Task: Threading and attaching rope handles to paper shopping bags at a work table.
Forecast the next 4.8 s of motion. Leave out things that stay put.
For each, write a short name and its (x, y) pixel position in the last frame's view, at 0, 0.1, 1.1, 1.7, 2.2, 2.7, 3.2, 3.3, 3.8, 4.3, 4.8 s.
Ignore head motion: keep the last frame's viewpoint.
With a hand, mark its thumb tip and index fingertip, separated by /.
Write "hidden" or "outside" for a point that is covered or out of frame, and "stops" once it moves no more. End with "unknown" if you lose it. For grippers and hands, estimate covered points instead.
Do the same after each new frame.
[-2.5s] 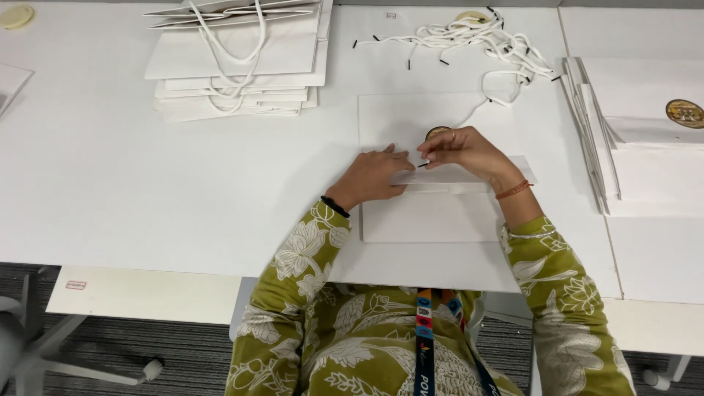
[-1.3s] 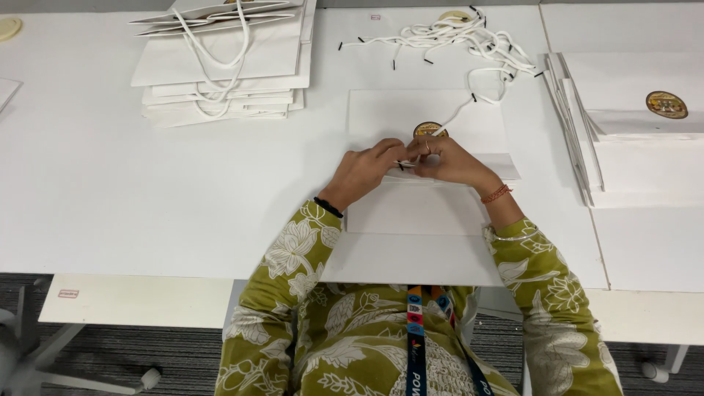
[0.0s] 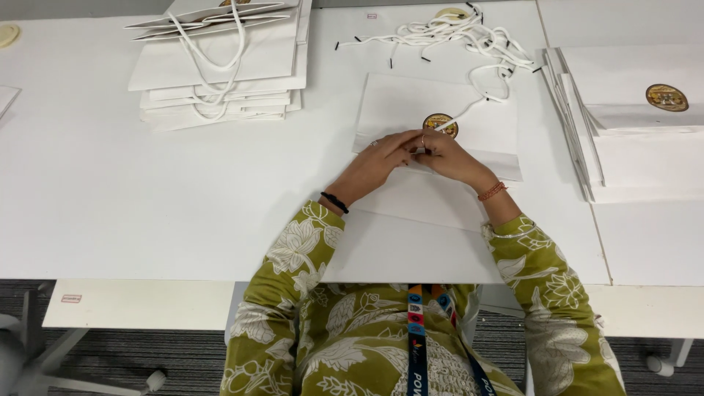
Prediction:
white paper bag with round logo: (437, 160) (440, 159) (391, 146) (394, 146) (393, 149) stops
white rope handle with black tips: (458, 116) (461, 114) (440, 127) (409, 134) (393, 129) (396, 131) (398, 135) (398, 135) (391, 129) (386, 127) (420, 130)
left hand: (404, 163)/(409, 156) (404, 177)/(406, 170) (361, 153)/(359, 142) (412, 166)/(419, 154) (409, 164)/(414, 157) (415, 166)/(412, 161) (418, 167)/(420, 160) (420, 167)/(419, 160) (416, 164)/(419, 153) (416, 152)/(414, 143) (405, 147)/(398, 154)
right hand: (414, 159)/(406, 154) (410, 163)/(403, 156) (519, 111)/(519, 104) (446, 137)/(439, 130) (428, 152)/(427, 149) (431, 161)/(432, 157) (437, 161)/(434, 161) (436, 161)/(435, 162) (437, 160)/(427, 151) (438, 153)/(421, 140) (449, 131)/(442, 125)

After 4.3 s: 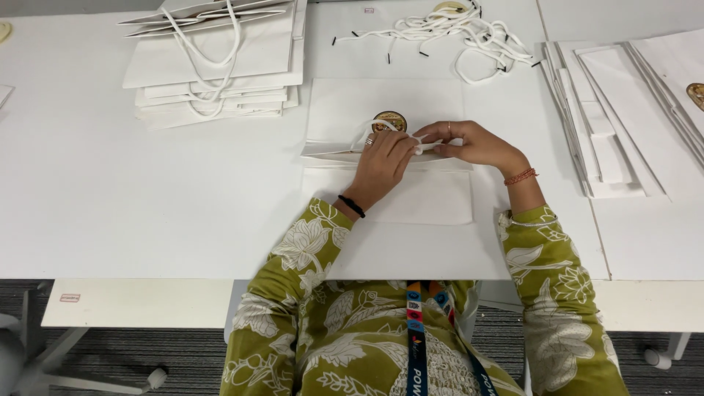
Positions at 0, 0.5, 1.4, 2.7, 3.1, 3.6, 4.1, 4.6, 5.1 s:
white paper bag with round logo: (388, 152) (392, 149) (402, 166) (409, 149) (412, 147) (410, 147) (411, 148) (410, 147) (415, 152)
white rope handle with black tips: (385, 124) (419, 127) (412, 127) hidden hidden hidden hidden hidden hidden
white rope handle with black tips: (459, 68) (459, 68) (469, 82) (449, 131) (449, 131) (448, 150) (435, 161) (429, 161) (417, 160)
left hand: (416, 149)/(413, 141) (405, 145)/(397, 152) (396, 167)/(383, 153) (392, 146)/(390, 150) (389, 160)/(391, 153) (389, 150)/(392, 147) (390, 159)/(396, 151) (390, 155)/(388, 159) (384, 158)/(379, 169)
right hand: (437, 151)/(420, 137) (449, 129)/(441, 122) (499, 105)/(494, 88) (466, 123)/(461, 117) (467, 125)/(461, 122) (428, 132)/(424, 129) (408, 154)/(407, 152) (407, 162)/(395, 142) (415, 160)/(413, 148)

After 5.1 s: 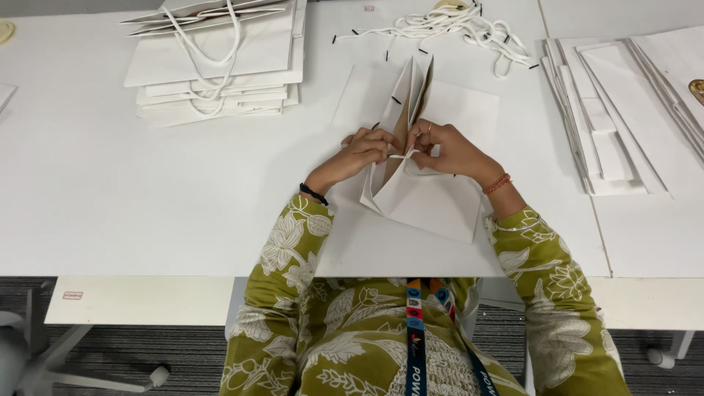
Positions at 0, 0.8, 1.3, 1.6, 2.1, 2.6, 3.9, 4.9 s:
white paper bag with round logo: (414, 150) (414, 150) (415, 150) (417, 153) (415, 163) (412, 163) (421, 169) (423, 170)
white rope handle with black tips: (416, 157) (446, 121) (448, 122) (450, 119) (446, 126) (425, 117) (432, 131) (499, 126)
left hand: (383, 156)/(378, 167) (387, 152)/(406, 111) (392, 140)/(391, 113) (389, 138)/(394, 117) (398, 148)/(401, 140) (398, 146)/(401, 138) (412, 121)/(414, 117) (418, 128)/(389, 108)
right hand: (414, 158)/(411, 146) (479, 108)/(485, 101) (495, 113)/(506, 132) (486, 115)/(499, 126) (485, 134)/(482, 123) (451, 141)/(443, 133) (425, 118)/(425, 115) (505, 93)/(494, 80)

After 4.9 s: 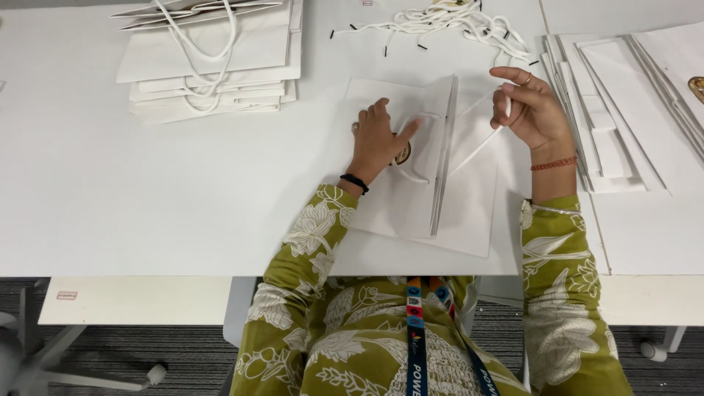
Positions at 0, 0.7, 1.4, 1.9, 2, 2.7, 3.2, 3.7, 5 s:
white paper bag with round logo: (421, 165) (418, 164) (406, 160) (409, 143) (415, 133) (477, 39) (286, 19) (246, 36) (207, 33)
white rope handle with black tips: (400, 154) (441, 137) (496, 137) (485, 123) (490, 119) (492, 95) (315, 39) (247, 67) (192, 53)
white rope handle with black tips: (498, 121) (484, 138) (513, 131) (502, 131) (506, 127) (488, 110) (335, 61) (256, 90) (202, 78)
left hand: (416, 123)/(386, 103) (459, 146)/(444, 107) (460, 177)/(437, 173) (463, 177)/(447, 162) (470, 180)/(457, 152) (422, 124)/(389, 82) (246, 60)/(212, 54) (270, 72)/(293, 81) (292, 80)/(256, 80)
right hand: (504, 87)/(493, 74) (502, 82)/(460, 85) (497, 100)/(495, 108) (477, 111)/(487, 121) (485, 103)/(502, 108) (514, 67)/(509, 59) (448, 105)/(434, 94) (441, 112)/(430, 110) (442, 114)/(431, 116)

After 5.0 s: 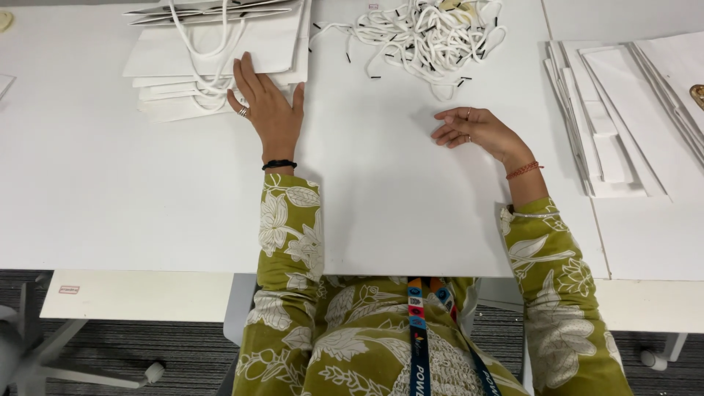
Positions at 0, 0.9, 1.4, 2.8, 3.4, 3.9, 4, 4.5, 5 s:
white paper bag with round logo: (644, 116) (645, 118) (595, 101) (449, 194) (434, 194) (423, 122) (425, 122) (428, 122) (410, 167)
white rope handle with black tips: hidden hidden hidden hidden (424, 50) (479, 49) (496, 48) (530, 109) (510, 106)
pile of white ropes: (429, 37) (429, 37) (429, 37) (354, 50) (422, 28) (413, 28) stops
left hand: (300, 80)/(264, 80) (420, 162)/(414, 127) (422, 162)/(411, 126) (355, 97)/(327, 69) (422, 51)/(417, 39) unknown
right hand: (447, 117)/(436, 119) (594, 93)/(633, 96) (550, 92)/(547, 86) (514, 141)/(505, 137) (481, 147)/(508, 147) (484, 117)/(502, 108) (486, 108)/(502, 85) (561, 97)/(560, 81) (515, 105)/(514, 97)

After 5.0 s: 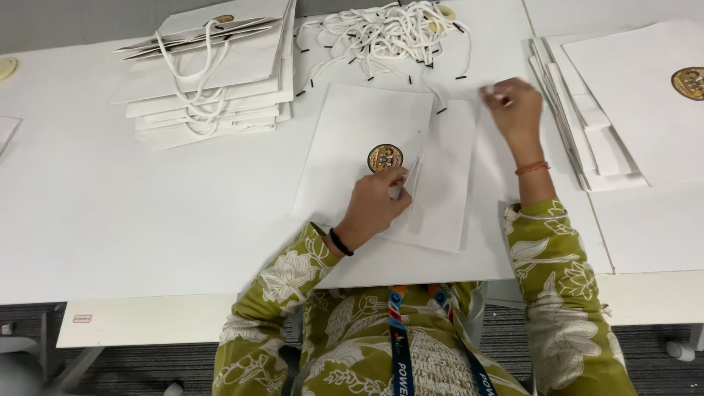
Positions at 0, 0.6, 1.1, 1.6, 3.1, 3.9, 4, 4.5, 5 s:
white paper bag with round logo: (387, 167) (383, 160) (383, 159) (381, 159) (381, 161) (371, 161) (372, 162) (385, 169) (385, 171)
white rope handle with black tips: (484, 97) (437, 163) (443, 171) (450, 150) (443, 160) (301, 149) (322, 162) (357, 152) (364, 161)
left hand: (405, 194)/(405, 172) (384, 174)/(389, 175) (384, 175)/(388, 176) (381, 178)/(387, 175) (381, 166)/(381, 169) (195, 115)/(202, 113) (271, 115)/(275, 110) (402, 124)/(401, 122) (398, 128)/(401, 128)
right hand: (489, 95)/(487, 88) (436, 171)/(438, 162) (419, 164)/(425, 157) (421, 152)/(418, 146) (406, 176)/(401, 171) (420, 159)/(401, 151) (417, 145)/(403, 127) (411, 140)/(415, 125) (414, 136)/(411, 130)

